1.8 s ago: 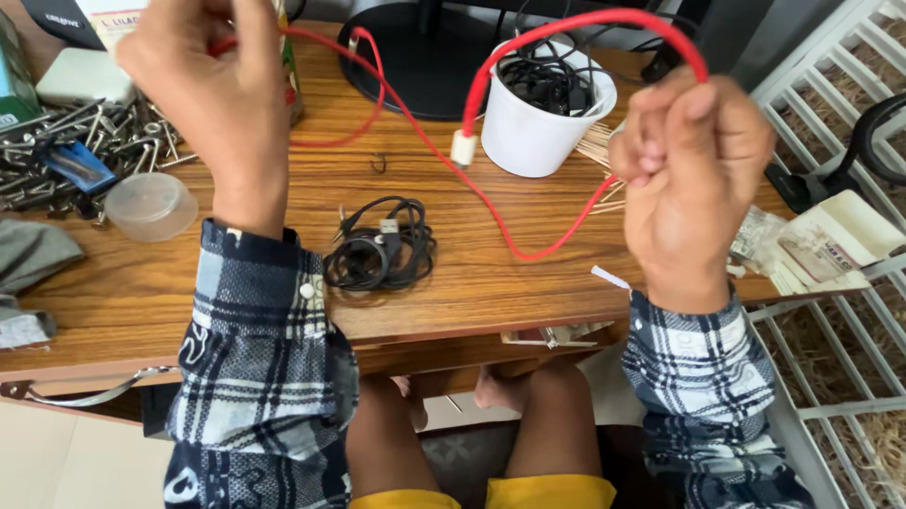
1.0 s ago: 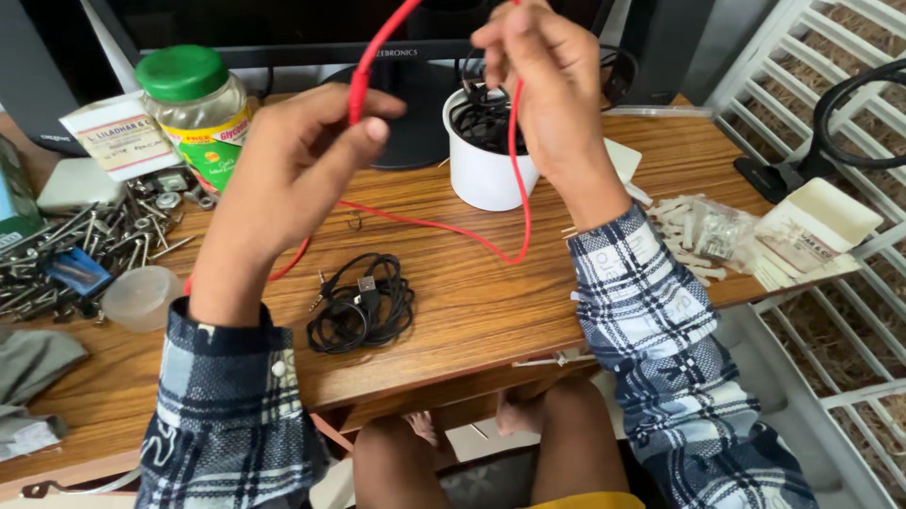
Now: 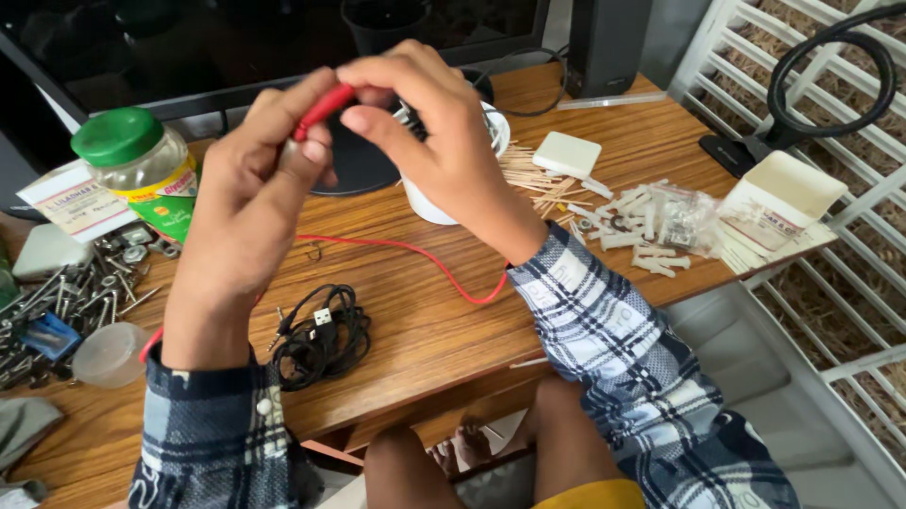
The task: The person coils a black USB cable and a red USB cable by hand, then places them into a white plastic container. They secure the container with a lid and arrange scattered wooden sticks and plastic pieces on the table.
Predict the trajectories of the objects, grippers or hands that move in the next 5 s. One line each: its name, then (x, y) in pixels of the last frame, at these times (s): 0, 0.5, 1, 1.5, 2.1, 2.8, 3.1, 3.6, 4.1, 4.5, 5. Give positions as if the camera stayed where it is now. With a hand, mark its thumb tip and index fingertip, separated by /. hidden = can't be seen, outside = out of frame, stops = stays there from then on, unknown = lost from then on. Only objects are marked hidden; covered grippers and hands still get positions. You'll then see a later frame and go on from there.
red USB cable: (418, 243) (394, 244) (386, 238) (386, 242) (354, 246) (346, 248) (332, 267) (321, 277) (345, 256) (371, 235) (359, 221)
left hand: (329, 148)/(333, 76) (349, 166)/(341, 132) (349, 186)/(365, 165) (325, 162)/(316, 129) (184, 242)/(179, 256) (217, 201)/(209, 194) (150, 210)/(153, 192) (178, 199)/(174, 188) (251, 167)/(251, 153) (273, 170)/(293, 160) (319, 196)/(305, 219)
right hand: (348, 121)/(349, 76) (401, 102)/(392, 128) (421, 117)/(412, 157) (379, 146)/(376, 128) (370, 155)/(349, 120) (381, 213)/(358, 199) (367, 219)/(353, 200) (336, 195)/(308, 180) (333, 172)/(349, 117) (322, 163)/(343, 168) (317, 164)/(323, 152)

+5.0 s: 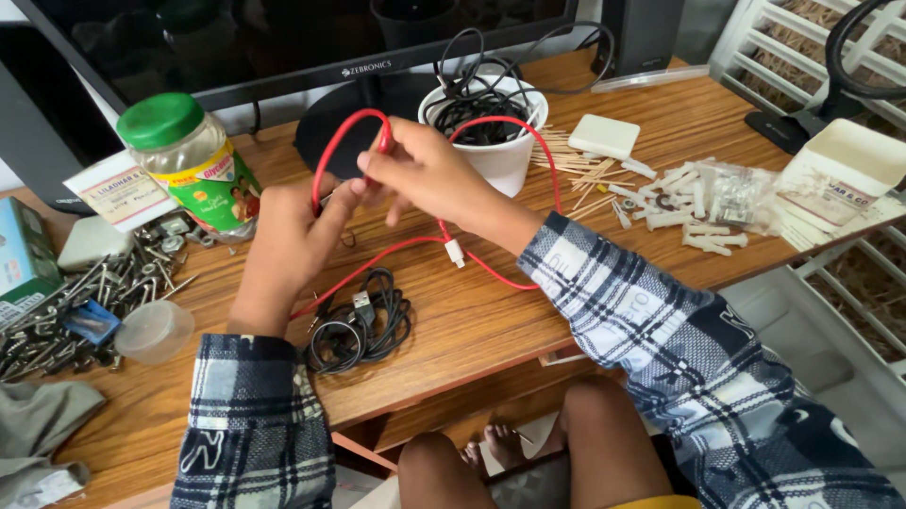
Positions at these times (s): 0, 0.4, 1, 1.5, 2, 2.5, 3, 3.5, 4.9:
red USB cable: (396, 212) (367, 239) (391, 218) (380, 210) (381, 226) (348, 195) (344, 212) (340, 164) (363, 234)
left hand: (357, 188)/(343, 212) (360, 224)/(342, 206) (364, 206)/(337, 189) (366, 187)/(368, 207) (351, 174)/(356, 200) (319, 156)/(346, 171) (350, 198)/(333, 191) (343, 195)/(340, 202) (359, 219)/(355, 203)
right hand: (357, 154)/(361, 143) (340, 239)/(318, 179) (350, 181)/(359, 192) (360, 165)/(361, 164) (358, 193)/(372, 200) (359, 163)/(350, 172) (359, 193)/(365, 189) (362, 162)/(363, 147) (365, 210)/(356, 189)

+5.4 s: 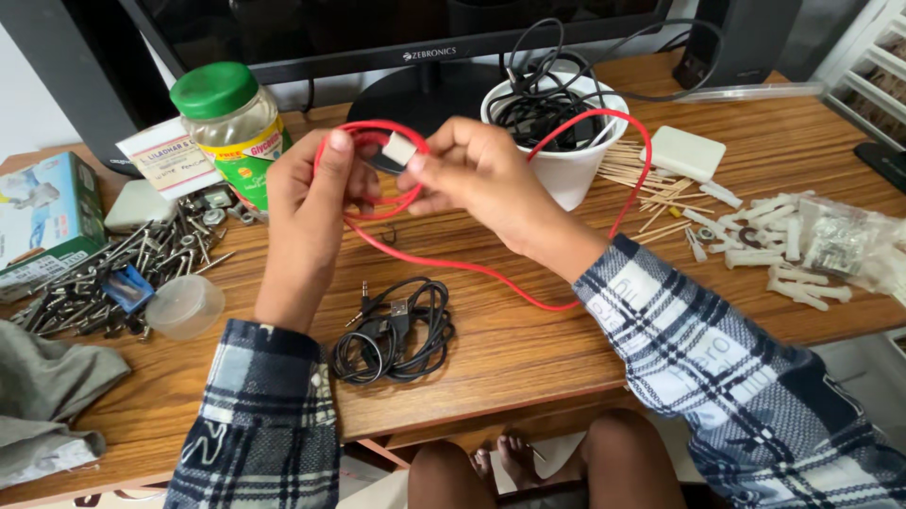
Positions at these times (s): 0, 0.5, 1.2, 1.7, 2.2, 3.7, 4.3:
red USB cable: (375, 173) (412, 245) (415, 205) (416, 208) (404, 191) (383, 150) (426, 222)
left hand: (354, 138)/(378, 150) (423, 195)/(410, 213) (389, 192)/(380, 204) (404, 192)/(393, 198) (393, 165)/(389, 178) (358, 142)/(377, 129) (419, 181)/(416, 188)
right hand: (415, 163)/(413, 156) (421, 220)/(429, 218) (411, 196)/(412, 144) (418, 178)/(439, 184) (420, 172)/(443, 184) (412, 161)/(426, 174) (437, 195)/(443, 198)

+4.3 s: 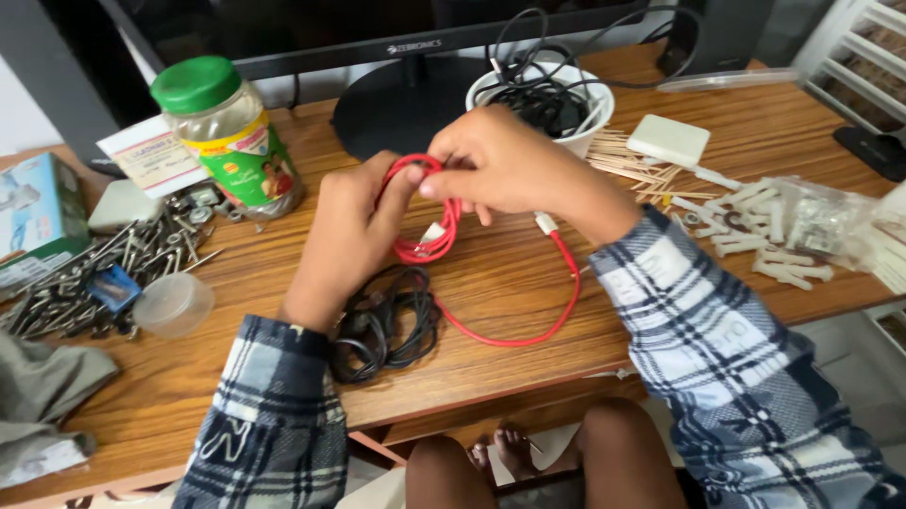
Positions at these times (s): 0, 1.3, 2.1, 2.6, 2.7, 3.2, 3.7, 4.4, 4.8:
red USB cable: (422, 209) (434, 183) (434, 43) (445, 142) (451, 160) (431, 79) (438, 168) (404, 72) (438, 154)
left hand: (414, 168)/(411, 176) (415, 175)/(407, 144) (393, 69)/(419, 56) (409, 110)/(403, 110) (426, 124)/(420, 116) (429, 89)/(422, 90) (432, 158)/(426, 131) (392, 72)/(403, 102) (406, 135)/(386, 140)
right hand: (432, 182)/(438, 185) (460, 201)/(461, 182) (477, 66)/(452, 80) (436, 178)/(425, 35) (447, 170)/(423, 64) (464, 78)/(456, 51) (455, 176)/(427, 139) (456, 90)/(438, 70) (451, 148)/(440, 104)

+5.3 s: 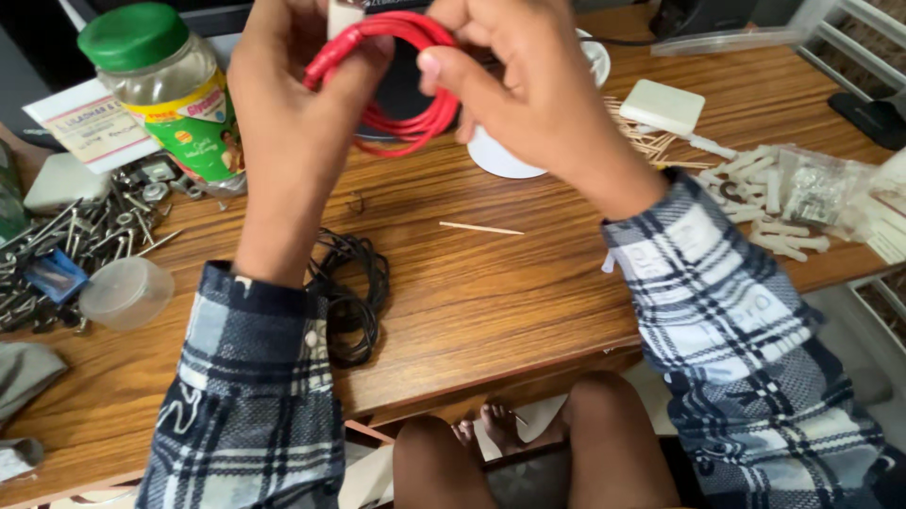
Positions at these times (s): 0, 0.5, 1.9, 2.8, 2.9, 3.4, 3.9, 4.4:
red USB cable: (394, 79) (387, 107) (366, 84) (399, 124) (409, 139) (406, 169) (402, 180) (397, 183)
left hand: (381, 45)/(355, 36) (388, 95)/(365, 70) (372, 41)/(362, 34) (372, 199)/(316, 172) (368, 219)/(329, 197) (343, 192)/(344, 173) (335, 169)/(344, 152) (320, 179)/(334, 172)
right hand: (424, 66)/(427, 51) (397, 131)/(374, 41) (406, 107)/(409, 93) (422, 118)/(439, 104) (424, 126)/(444, 107) (424, 154)/(444, 142) (410, 172)/(459, 179) (411, 166)/(458, 162)

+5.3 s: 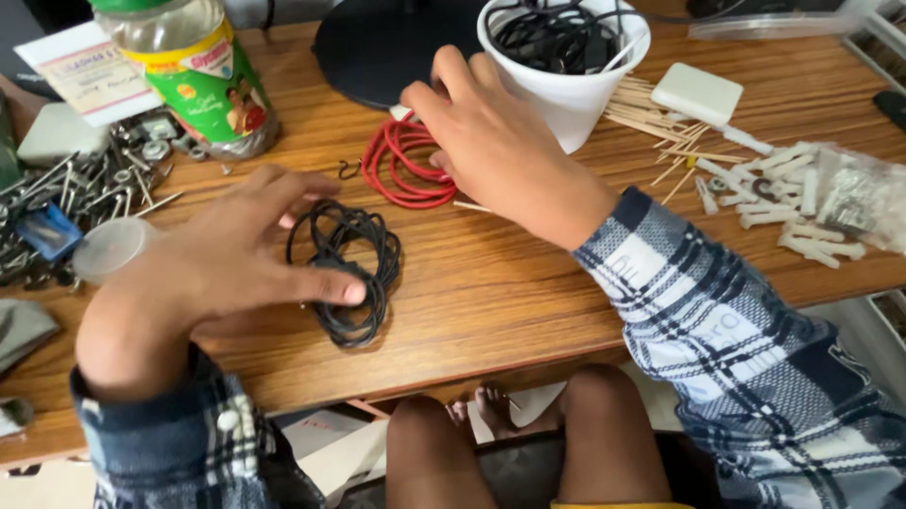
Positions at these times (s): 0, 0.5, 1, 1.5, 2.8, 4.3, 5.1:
red USB cable: (408, 161) (395, 160) (411, 157) (411, 166) (422, 166) hidden (551, 22)
left hand: (350, 293)/(331, 190) (363, 125)/(355, 113) (407, 197)/(382, 148) (391, 123)/(322, 138) (417, 122)/(402, 100) unknown
right hand: (445, 160)/(416, 105) (432, 173)/(383, 135) (421, 166)/(407, 98) (417, 169)/(404, 112) (423, 129)/(431, 107) unknown

